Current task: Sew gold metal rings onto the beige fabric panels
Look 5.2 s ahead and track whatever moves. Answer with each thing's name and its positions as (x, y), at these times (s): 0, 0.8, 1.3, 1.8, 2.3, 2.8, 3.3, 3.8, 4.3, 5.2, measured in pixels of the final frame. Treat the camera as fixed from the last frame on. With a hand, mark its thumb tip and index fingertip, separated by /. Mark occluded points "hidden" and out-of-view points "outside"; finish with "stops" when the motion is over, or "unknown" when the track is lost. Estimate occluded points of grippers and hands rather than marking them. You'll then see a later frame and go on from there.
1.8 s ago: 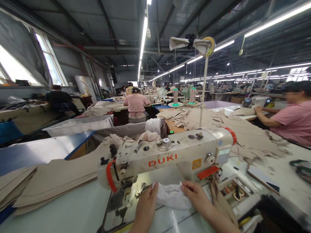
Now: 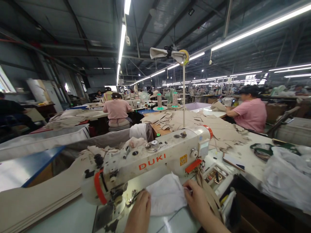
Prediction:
white tissue wrapper with gold rings: (166, 194) (165, 196) (167, 193) (169, 192) (170, 190) (166, 194) (168, 191) (160, 198) stops
left hand: (147, 199)/(152, 199) (147, 212)/(158, 202) (158, 207)/(163, 204) (161, 184)/(165, 187) (163, 198)/(164, 190) (144, 191)/(146, 195) (162, 210)/(164, 206) (134, 213)/(137, 213) (130, 220)/(134, 207) (141, 201)/(142, 193)
right hand: (187, 191)/(184, 192) (179, 197)/(176, 201) (177, 188)/(175, 193) (178, 194)/(177, 191) (176, 192)/(176, 192) (178, 189)/(177, 191) (178, 191)/(178, 192) (180, 191)/(179, 194) (179, 190)/(180, 192) (175, 175)/(181, 176)

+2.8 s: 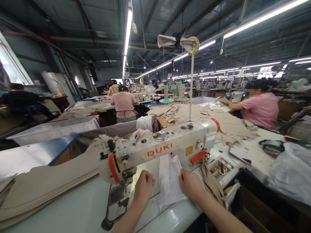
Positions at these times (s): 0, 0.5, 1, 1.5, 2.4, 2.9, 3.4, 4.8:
white tissue wrapper with gold rings: (171, 180) (172, 177) (165, 183) (165, 185) (167, 184) (165, 188) (170, 189) (169, 187)
left hand: (150, 175)/(152, 179) (167, 193)/(169, 190) (142, 194)/(145, 194) (138, 199)/(142, 188) (148, 184)/(149, 177) (153, 195)/(154, 185) stops
right hand: (182, 177)/(181, 178) (182, 178)/(182, 179) (184, 178)/(183, 180) (183, 177)/(184, 178) (180, 163)/(186, 165) (175, 155)/(179, 161) (175, 172)/(177, 170) (173, 160)/(174, 160)

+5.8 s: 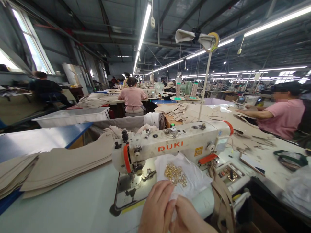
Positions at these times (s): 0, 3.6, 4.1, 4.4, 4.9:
left hand: (172, 200)/(176, 188) (159, 171)/(159, 165) (156, 170)/(161, 155) (154, 174)/(162, 165) (155, 165)/(158, 161)
right hand: (167, 197)/(163, 197) (185, 200)/(188, 197) (185, 198)/(189, 197) (184, 199)/(192, 196) (178, 201)/(180, 191)

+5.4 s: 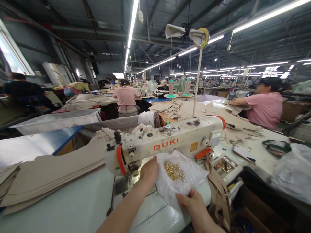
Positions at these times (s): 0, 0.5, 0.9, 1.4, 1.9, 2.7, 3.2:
white tissue wrapper with gold rings: (178, 177) (179, 176) (178, 175) (177, 172) stops
left hand: (154, 164)/(156, 160) (161, 161)/(161, 159) (160, 159)/(158, 158) (160, 158)/(158, 158) (160, 158)/(158, 158) (158, 154)/(162, 151) (164, 165)/(163, 159)
right hand: (176, 194)/(179, 193) (175, 194)/(179, 195) (180, 199)/(184, 199) (178, 195)/(174, 176) (174, 184)/(176, 191) (179, 198)/(168, 189) (172, 201)/(167, 187)

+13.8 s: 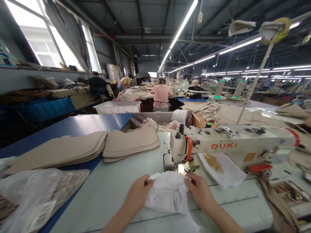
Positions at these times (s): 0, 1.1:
left hand: (151, 181)/(149, 189) (145, 199)/(149, 197)
right hand: (186, 180)/(182, 183) (193, 196)/(184, 181)

